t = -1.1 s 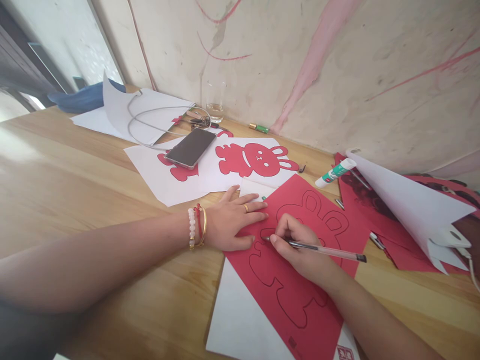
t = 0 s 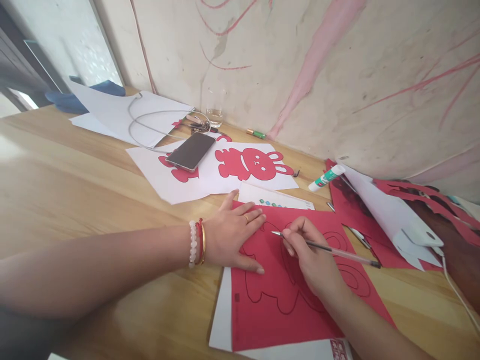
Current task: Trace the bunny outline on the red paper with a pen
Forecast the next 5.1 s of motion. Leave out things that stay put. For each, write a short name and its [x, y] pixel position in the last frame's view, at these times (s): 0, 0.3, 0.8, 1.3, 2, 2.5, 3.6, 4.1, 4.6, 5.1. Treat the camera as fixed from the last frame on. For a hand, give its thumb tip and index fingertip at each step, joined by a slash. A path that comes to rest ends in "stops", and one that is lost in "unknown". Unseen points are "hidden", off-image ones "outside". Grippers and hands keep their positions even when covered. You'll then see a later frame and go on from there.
clear ballpoint pen with black end: [326, 249] [317, 240] [310, 241] stops
right hand: [284, 228]/[295, 240] [277, 222]/[288, 230] [273, 223]/[283, 231] [271, 225]/[282, 232] stops

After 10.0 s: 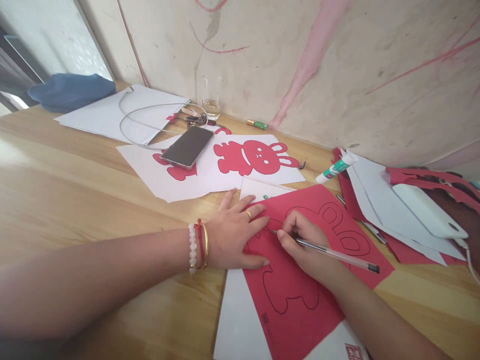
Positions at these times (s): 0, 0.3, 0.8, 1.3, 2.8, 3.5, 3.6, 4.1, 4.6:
clear ballpoint pen with black end: [325, 250] [326, 250] [326, 250] [326, 250] [348, 264] [341, 270] stops
red paper with bunny outline: [308, 264] [308, 264] [308, 264] [308, 264] [313, 251] stops
left hand: [269, 263]/[267, 224] [269, 264]/[268, 225] [270, 264]/[267, 224] [269, 264]/[267, 224] [269, 257]/[276, 231] stops
right hand: [278, 231]/[291, 239] [279, 231]/[291, 239] [279, 232]/[291, 240] [279, 232]/[291, 240] [294, 238]/[310, 250] [292, 242]/[306, 253] stops

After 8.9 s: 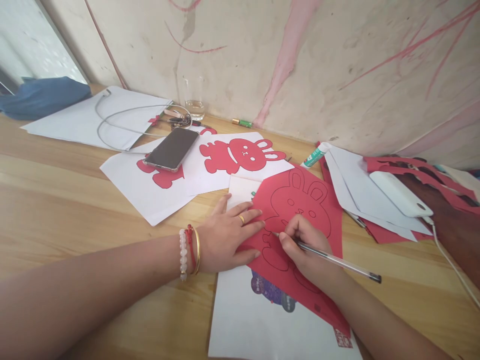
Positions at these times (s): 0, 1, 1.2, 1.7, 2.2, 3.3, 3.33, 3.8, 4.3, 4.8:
clear ballpoint pen with black end: [327, 256] [335, 238] [333, 232] [350, 262] [329, 235] [325, 243] stops
red paper with bunny outline: [298, 242] [298, 242] [298, 242] [301, 258] [277, 242] [269, 204] stops
left hand: [259, 250]/[264, 227] [258, 250]/[262, 224] [258, 256]/[261, 227] [262, 293]/[260, 256] [257, 271]/[252, 271] [259, 254]/[259, 233] [259, 254]/[259, 233] [260, 255]/[259, 234] [259, 254]/[261, 233] [255, 243]/[263, 234]
right hand: [280, 234]/[293, 244] [293, 222]/[305, 233] [290, 218]/[304, 230] [302, 235]/[316, 251] [285, 218]/[299, 227] [278, 227]/[291, 235] stops

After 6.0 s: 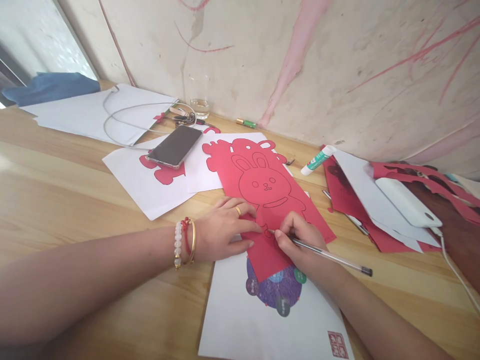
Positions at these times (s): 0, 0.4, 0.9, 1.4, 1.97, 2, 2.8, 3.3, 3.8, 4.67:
clear ballpoint pen with black end: [320, 252] [320, 252] [322, 250] [319, 251] [322, 248] [322, 248] [318, 250] [319, 249] [326, 240] [329, 248]
red paper with bunny outline: [269, 205] [269, 205] [269, 205] [269, 205] [269, 205] [269, 205] [269, 205] [269, 205] [269, 205] [292, 225]
left hand: [252, 240]/[261, 236] [251, 241]/[261, 236] [251, 242]/[261, 236] [251, 241]/[261, 236] [251, 242]/[261, 236] [251, 241]/[261, 235] [252, 241]/[261, 235] [252, 241]/[261, 235] [252, 243]/[261, 234] [252, 242]/[258, 219]

